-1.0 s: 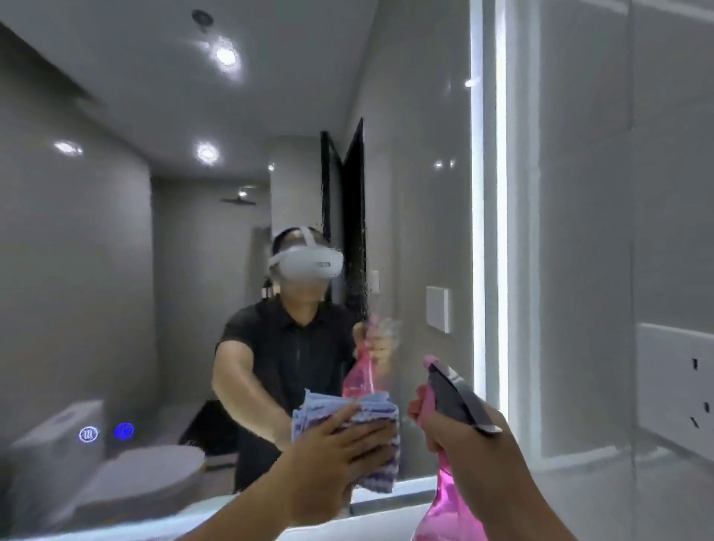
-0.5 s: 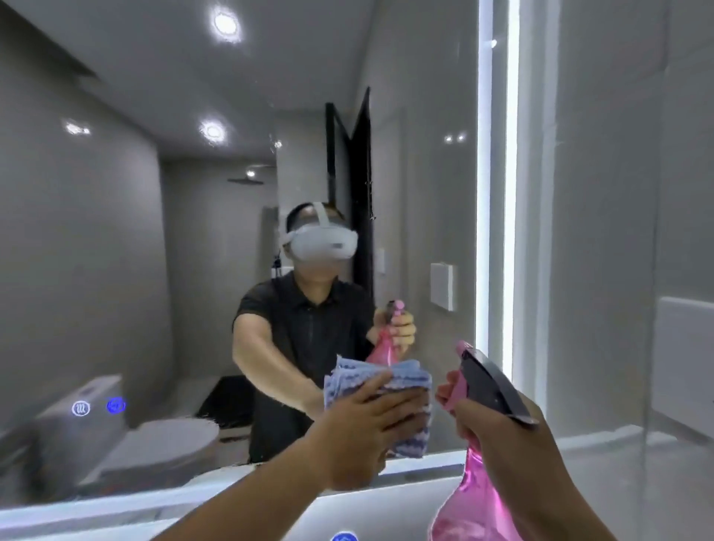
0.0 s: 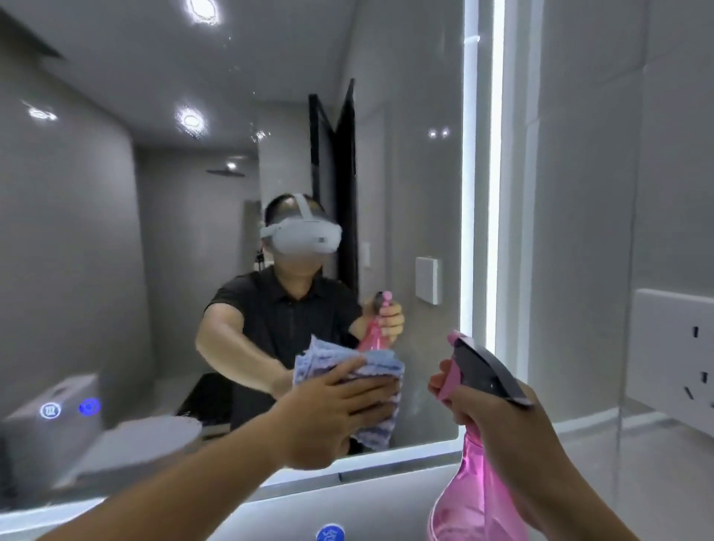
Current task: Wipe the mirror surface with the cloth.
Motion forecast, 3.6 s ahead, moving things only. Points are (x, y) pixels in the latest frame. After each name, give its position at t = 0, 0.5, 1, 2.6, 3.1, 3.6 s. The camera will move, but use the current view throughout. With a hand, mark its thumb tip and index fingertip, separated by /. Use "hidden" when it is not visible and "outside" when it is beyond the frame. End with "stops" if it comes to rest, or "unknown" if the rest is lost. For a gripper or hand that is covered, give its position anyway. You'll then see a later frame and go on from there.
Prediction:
blue and white striped cloth: (350, 388) (261, 217) (394, 407) (299, 323) (252, 322) (202, 322)
pink spray bottle: (475, 457) (484, 458) (515, 481) (435, 428) (342, 425) (230, 422)
left hand: (354, 434)/(393, 406) (303, 242)/(303, 190) (402, 449)/(425, 422) (315, 356)/(353, 326) unknown
right hand: (443, 402)/(434, 389) (452, 378)/(452, 384) (479, 417)/(480, 415) (406, 389)/(409, 397) unknown

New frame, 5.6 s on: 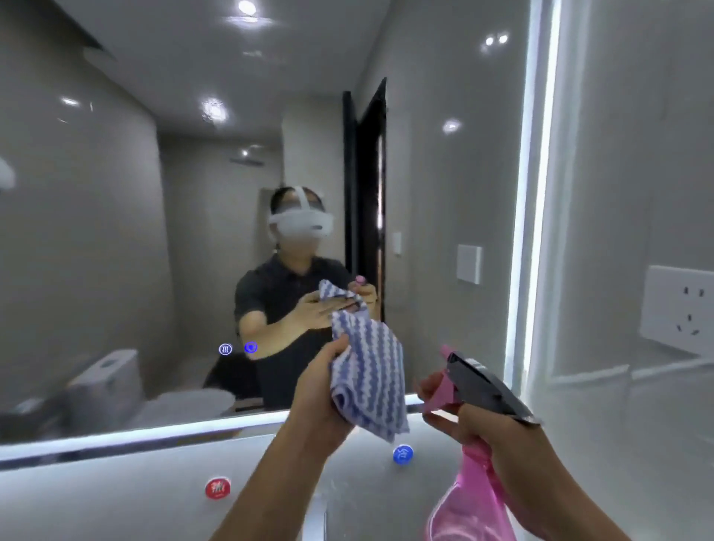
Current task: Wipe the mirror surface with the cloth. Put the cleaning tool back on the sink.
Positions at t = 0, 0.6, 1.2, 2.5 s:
blue and white striped cloth: (368, 374) outside outside outside
pink spray bottle: (473, 463) outside outside outside
left hand: (359, 338)/(383, 344) (491, 538)/outside outside outside
right hand: (445, 435)/(424, 404) outside outside outside

